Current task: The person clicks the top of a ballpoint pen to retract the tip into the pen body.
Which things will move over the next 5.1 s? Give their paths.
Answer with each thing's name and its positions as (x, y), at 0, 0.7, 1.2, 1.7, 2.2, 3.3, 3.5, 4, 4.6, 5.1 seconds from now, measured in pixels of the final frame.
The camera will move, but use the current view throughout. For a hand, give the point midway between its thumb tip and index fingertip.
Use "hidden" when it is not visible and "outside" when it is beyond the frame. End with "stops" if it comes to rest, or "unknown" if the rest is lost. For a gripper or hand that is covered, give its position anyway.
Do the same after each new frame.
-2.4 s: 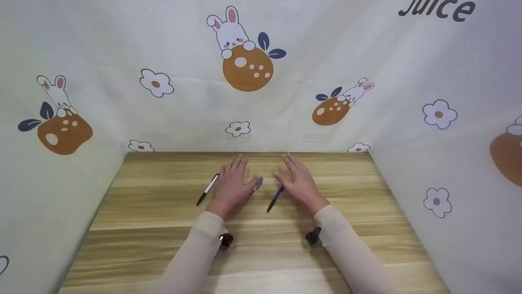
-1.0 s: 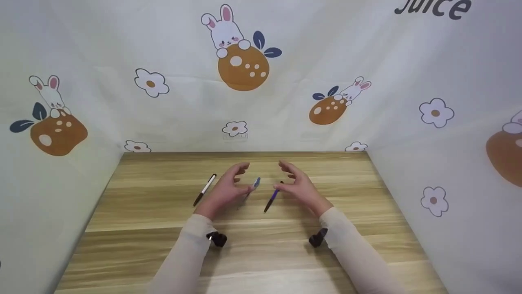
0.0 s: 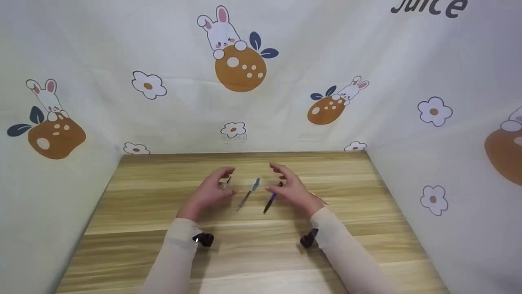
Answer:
white pen with black grip: (205, 190) (205, 190) (205, 190) (205, 190) (205, 190) (206, 192) (205, 191) (206, 191) (211, 185) (214, 183)
left hand: (232, 182) (220, 182) (210, 184) (202, 187) (197, 189) (200, 197) (200, 198) (200, 196) (206, 191) (209, 190)
right hand: (265, 177) (254, 178) (246, 180) (236, 180) (228, 180) (223, 182) (223, 182) (225, 182) (228, 178) (229, 173)

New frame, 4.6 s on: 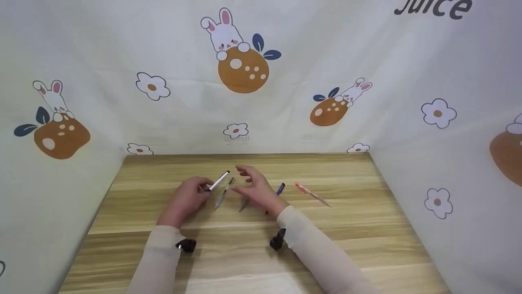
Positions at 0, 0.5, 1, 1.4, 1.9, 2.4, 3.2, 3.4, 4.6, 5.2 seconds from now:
white pen with black grip: (214, 186) (216, 184) (220, 184) (222, 185) (224, 185) (228, 186) (241, 188) (244, 188) (261, 193) (262, 193)
left hand: (209, 192) (211, 190) (213, 191) (216, 190) (219, 191) (223, 194) (236, 197) (240, 198) (259, 204) (261, 205)
right hand: (231, 179) (231, 174) (230, 173) (229, 174) (229, 175) (232, 174) (240, 174) (242, 174) (255, 178) (256, 179)

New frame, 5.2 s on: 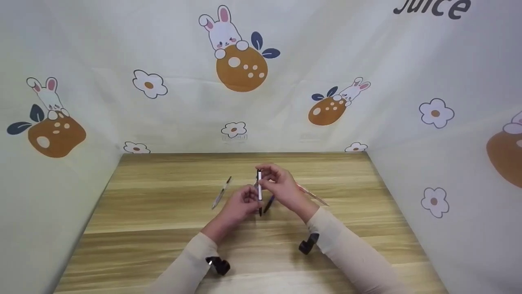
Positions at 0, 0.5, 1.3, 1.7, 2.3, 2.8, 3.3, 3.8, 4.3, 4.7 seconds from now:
white pen with black grip: (260, 192) (261, 191) (257, 188) (250, 185) (237, 182) (230, 180) (220, 178) (212, 178) (207, 178) (202, 176)
left hand: (259, 204) (259, 201) (254, 199) (246, 195) (232, 191) (223, 188) (215, 184) (207, 184) (201, 184) (196, 184)
right hand: (254, 178) (256, 177) (254, 173) (249, 170) (239, 168) (233, 167) (225, 165) (218, 165) (223, 167) (230, 169)

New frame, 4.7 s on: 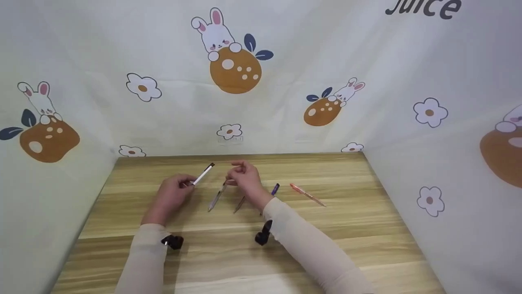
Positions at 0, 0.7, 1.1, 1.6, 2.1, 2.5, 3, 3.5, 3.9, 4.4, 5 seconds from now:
white pen with black grip: (198, 179) (191, 180) stops
left hand: (192, 186) (185, 187) (182, 186) (183, 190) (183, 190) (184, 188) (191, 189) (201, 192) (211, 194) (215, 197) (215, 198)
right hand: (226, 171) (236, 187) (241, 192) (245, 192) (246, 193) (250, 192) (252, 192) stops

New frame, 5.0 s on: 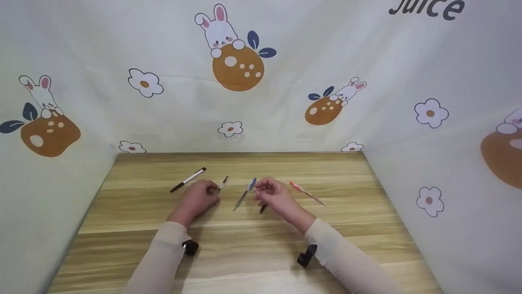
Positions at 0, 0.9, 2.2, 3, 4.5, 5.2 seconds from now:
clear pen with gray grip: (219, 191) (220, 191) (222, 186) (227, 185) (240, 186) (252, 189)
left hand: (215, 195) (215, 196) (216, 193) (223, 191) (237, 194) (250, 198)
right hand: (253, 193) (236, 178) (231, 172) (230, 172) (238, 171) (246, 174)

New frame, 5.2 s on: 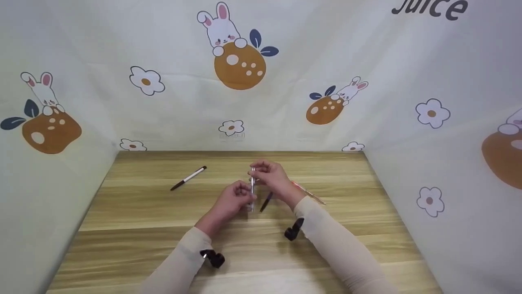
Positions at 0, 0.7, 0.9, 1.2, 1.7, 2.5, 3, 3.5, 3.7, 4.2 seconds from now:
clear pen with gray grip: (253, 188) (257, 189) (257, 189) (258, 189) (258, 188) (251, 187) (244, 184) (235, 183) (234, 183) (229, 183)
left hand: (251, 197) (256, 199) (256, 198) (257, 198) (256, 197) (249, 197) (241, 195) (231, 192) (229, 191) (225, 190)
right hand: (246, 172) (250, 173) (251, 173) (252, 173) (253, 172) (250, 171) (244, 169) (237, 168) (236, 167) (232, 168)

